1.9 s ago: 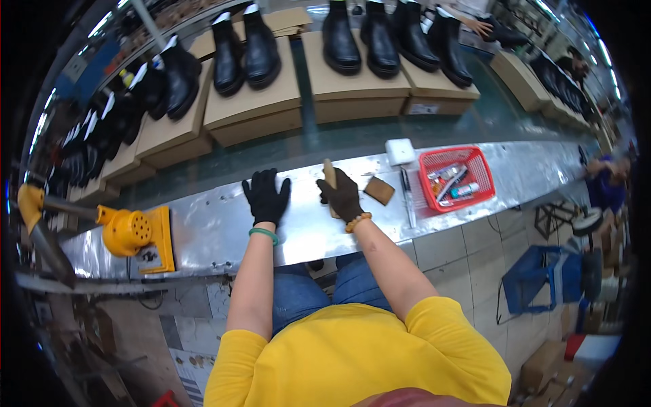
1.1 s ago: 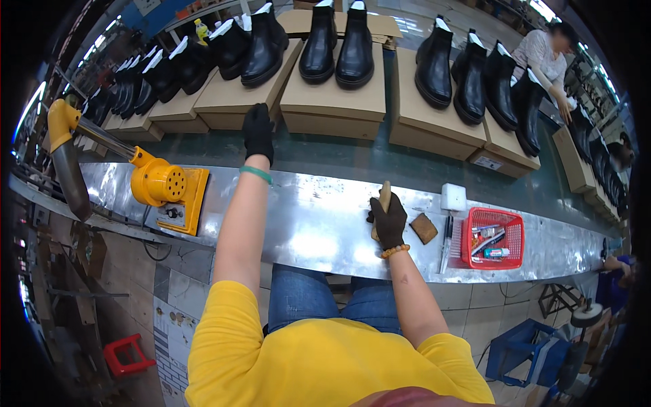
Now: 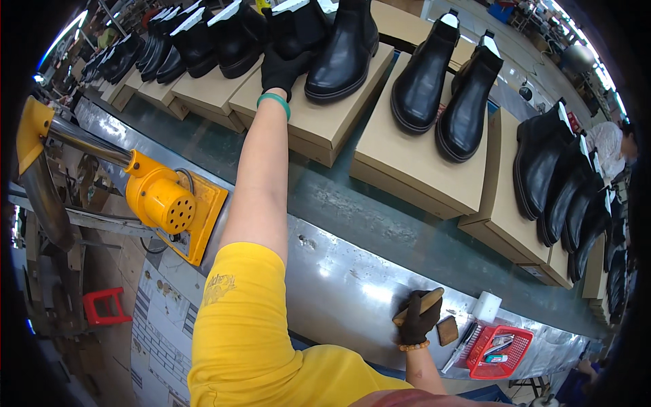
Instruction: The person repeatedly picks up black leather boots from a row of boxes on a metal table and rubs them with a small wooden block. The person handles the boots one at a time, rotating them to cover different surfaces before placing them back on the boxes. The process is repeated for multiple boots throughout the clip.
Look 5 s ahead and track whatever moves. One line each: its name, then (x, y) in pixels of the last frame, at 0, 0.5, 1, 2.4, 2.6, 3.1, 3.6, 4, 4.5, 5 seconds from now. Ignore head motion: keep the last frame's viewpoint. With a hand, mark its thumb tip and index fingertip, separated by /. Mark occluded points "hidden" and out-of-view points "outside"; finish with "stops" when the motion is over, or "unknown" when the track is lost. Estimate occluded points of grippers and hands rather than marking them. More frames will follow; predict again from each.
wooden rubbing stick: (419, 306) (421, 299) (417, 290) (387, 357) (399, 348) (411, 340) (355, 326) (354, 319) (358, 317) (408, 308)
black leather ankle boot: (297, 31) (278, 45) (258, 337) outside outside outside (125, 380) (91, 297) (90, 298) outside
left hand: (313, 55)/(277, 42) (313, 66)/(271, 55) (232, 199)/(193, 169) (302, 224)/(324, 179) (342, 203)/(355, 177) (329, 257)/(346, 209) (119, 282)/(126, 257) (81, 243)/(92, 232) (94, 255)/(90, 242) (178, 285)/(201, 240)
right hand: (416, 296)/(419, 296) (419, 288)/(425, 287) (410, 282)/(423, 275) (377, 355)/(389, 314) (396, 344)/(409, 303) (415, 335)/(413, 302) (344, 315)/(346, 290) (340, 308)/(344, 290) (348, 304)/(353, 285) (399, 303)/(398, 291)

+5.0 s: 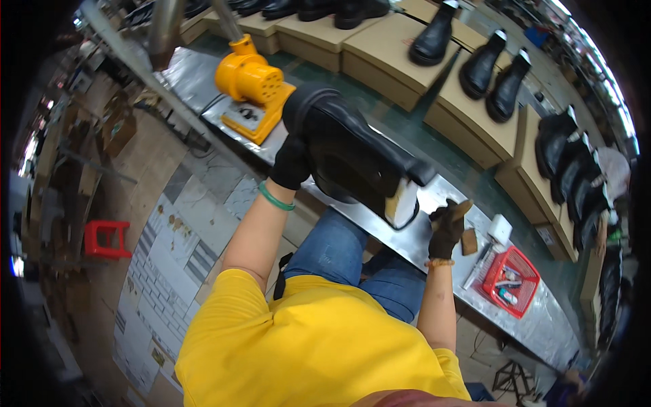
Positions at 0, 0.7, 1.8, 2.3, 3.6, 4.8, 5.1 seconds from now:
wooden rubbing stick: (454, 214) (536, 176) (530, 157) (528, 175) (441, 238) (483, 236) (479, 237)
black leather ankle boot: (351, 155) (454, 223) (458, 220) (456, 218) (375, 190) (420, 208) (420, 212)
left hand: (293, 138)/(316, 115) (448, 186)/(467, 173) (450, 176)/(468, 169) (445, 180)/(465, 169) (332, 130)/(348, 127) (384, 163)/(390, 152) (389, 165)/(394, 152)
right hand: (448, 206)/(446, 201) (565, 186)/(550, 169) (533, 139)/(519, 146) (557, 179)/(544, 163) (437, 226)/(436, 224) (492, 226)/(489, 223) (489, 227)/(486, 223)

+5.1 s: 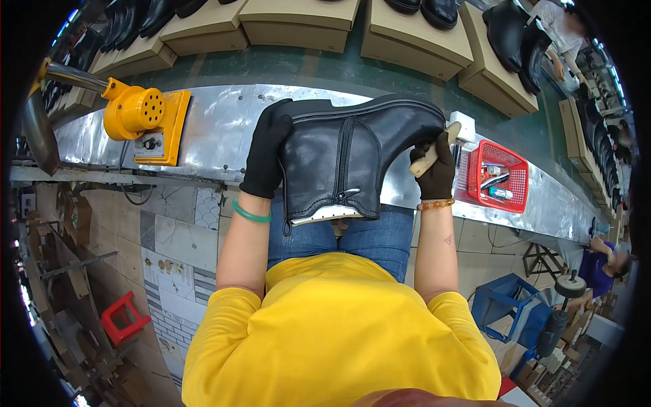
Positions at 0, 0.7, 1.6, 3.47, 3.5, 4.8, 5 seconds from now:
wooden rubbing stick: (435, 150) (462, 111) (383, 89) (414, 114) (423, 109) (485, 35) (476, 52)
black leather ankle boot: (351, 153) (380, 122) (334, 87) (313, 108) (320, 107) (383, 103) (378, 107)
left hand: (287, 120)/(291, 102) (338, 117)/(347, 120) (337, 91)/(325, 56) (303, 123)/(301, 84) (312, 128)/(306, 82) (385, 130)/(366, 61) (377, 135)/(361, 62)
right hand: (443, 135)/(437, 132) (435, 97)/(466, 66) (363, 79)/(371, 65) (412, 98)/(390, 98) (429, 90)/(399, 91) (531, 30)/(490, 13) (524, 58)/(495, 34)

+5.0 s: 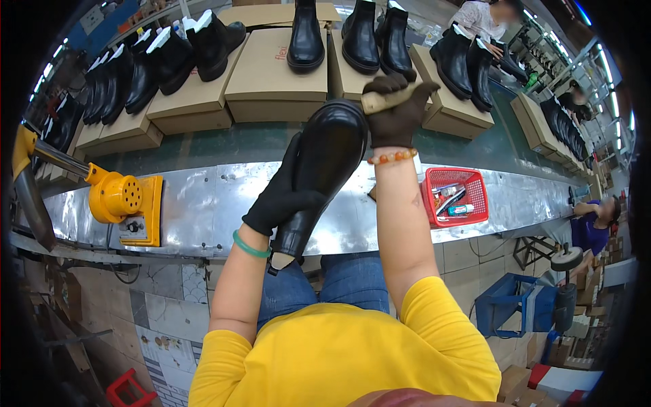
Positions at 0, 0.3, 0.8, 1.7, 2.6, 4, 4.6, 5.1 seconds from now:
wooden rubbing stick: (397, 97) (346, 172) (345, 197) (352, 205) (352, 205) (326, 159) (345, 166) (318, 240)
black leather ankle boot: (320, 173) (291, 201) (248, 220) (264, 70) (283, 48) stops
black leather ankle boot: (216, 46) (216, 46) (216, 46) (216, 46) (229, 35) (233, 185) (276, 154) (224, 203)
left hand: (323, 199)/(301, 134) (295, 211)/(266, 138) (180, 210)/(179, 192) (234, 112)/(239, 98) (235, 39)/(216, 34) (228, 177)/(229, 148) (235, 177)/(214, 118) (154, 210)/(168, 182)
right hand: (441, 85)/(410, 73) (332, 168)/(321, 158) (328, 191)/(326, 190) (339, 198)/(338, 195) (339, 197)/(342, 195) (298, 178)/(304, 135) (312, 180)/(332, 138) (293, 265)/(284, 219)

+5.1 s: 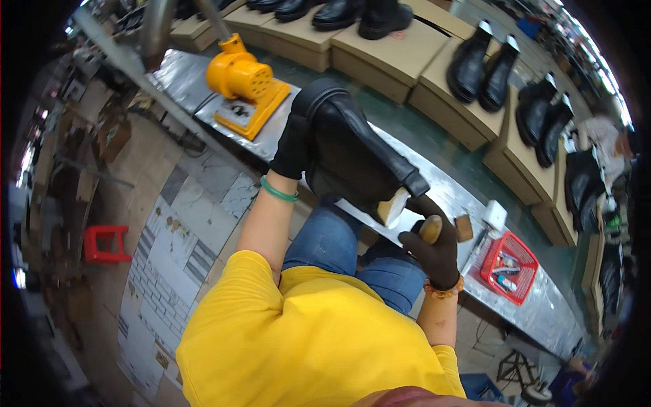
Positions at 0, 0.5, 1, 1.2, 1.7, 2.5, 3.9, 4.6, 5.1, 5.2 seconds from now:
wooden rubbing stick: (429, 232) (399, 221) (398, 220) (396, 220) (393, 218) (454, 209) (518, 157) (412, 220) (433, 223) (436, 222)
black leather ankle boot: (354, 151) (204, 136) (184, 113) (181, 112) (177, 113) (395, 178) (419, 224) (348, 141) (363, 150) (362, 150)
left hand: (294, 113)/(318, 100) (158, 116)/(176, 108) (137, 95)/(152, 102) (137, 97)/(146, 102) (134, 101)/(145, 102) (382, 119)/(404, 116) (443, 170)/(454, 175) (344, 99)/(381, 122) (305, 113)/(343, 117) (301, 114)/(339, 116)
right hand: (399, 238)/(412, 198) (385, 211)/(389, 201) (386, 208)/(389, 200) (386, 207)/(388, 199) (383, 203)/(386, 197) (465, 196)/(452, 192) (517, 133)/(494, 139) (410, 204)/(405, 192) (427, 210)/(430, 198) (429, 212)/(434, 195)

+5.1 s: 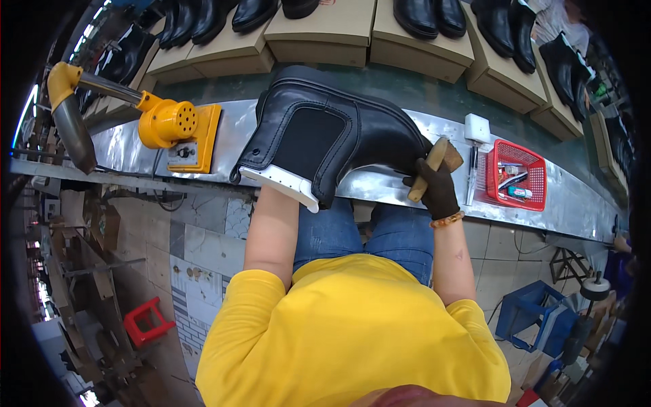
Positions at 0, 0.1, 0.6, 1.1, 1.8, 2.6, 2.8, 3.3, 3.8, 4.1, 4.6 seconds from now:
wooden rubbing stick: (428, 169) (430, 167) (431, 159) (426, 162) (428, 158) (334, 116) (295, 117) (351, 144) (358, 148) (359, 149) (385, 130)
black leather ankle boot: (325, 134) (325, 135) (317, 144) (314, 153) (314, 143) (291, 183) (285, 183) (186, 198) (160, 194) (162, 198) (282, 204)
left hand: (257, 125)/(295, 108) (255, 127)/(291, 109) (249, 140)/(278, 121) (244, 143)/(267, 124) (245, 140)/(260, 123) (267, 180)/(280, 162) (265, 189)/(278, 165) (144, 207)/(158, 188) (120, 204)/(133, 190) (126, 201)/(137, 190) (270, 155)/(283, 156)
right hand: (416, 160)/(414, 145) (418, 161)/(417, 141) (417, 157)/(414, 130) (416, 155)/(412, 134) (414, 154)/(409, 133) (308, 127)/(307, 98) (272, 130)/(271, 107) (336, 131)/(336, 131) (350, 129)/(347, 131) (356, 128)/(349, 135) (390, 103)/(385, 112)

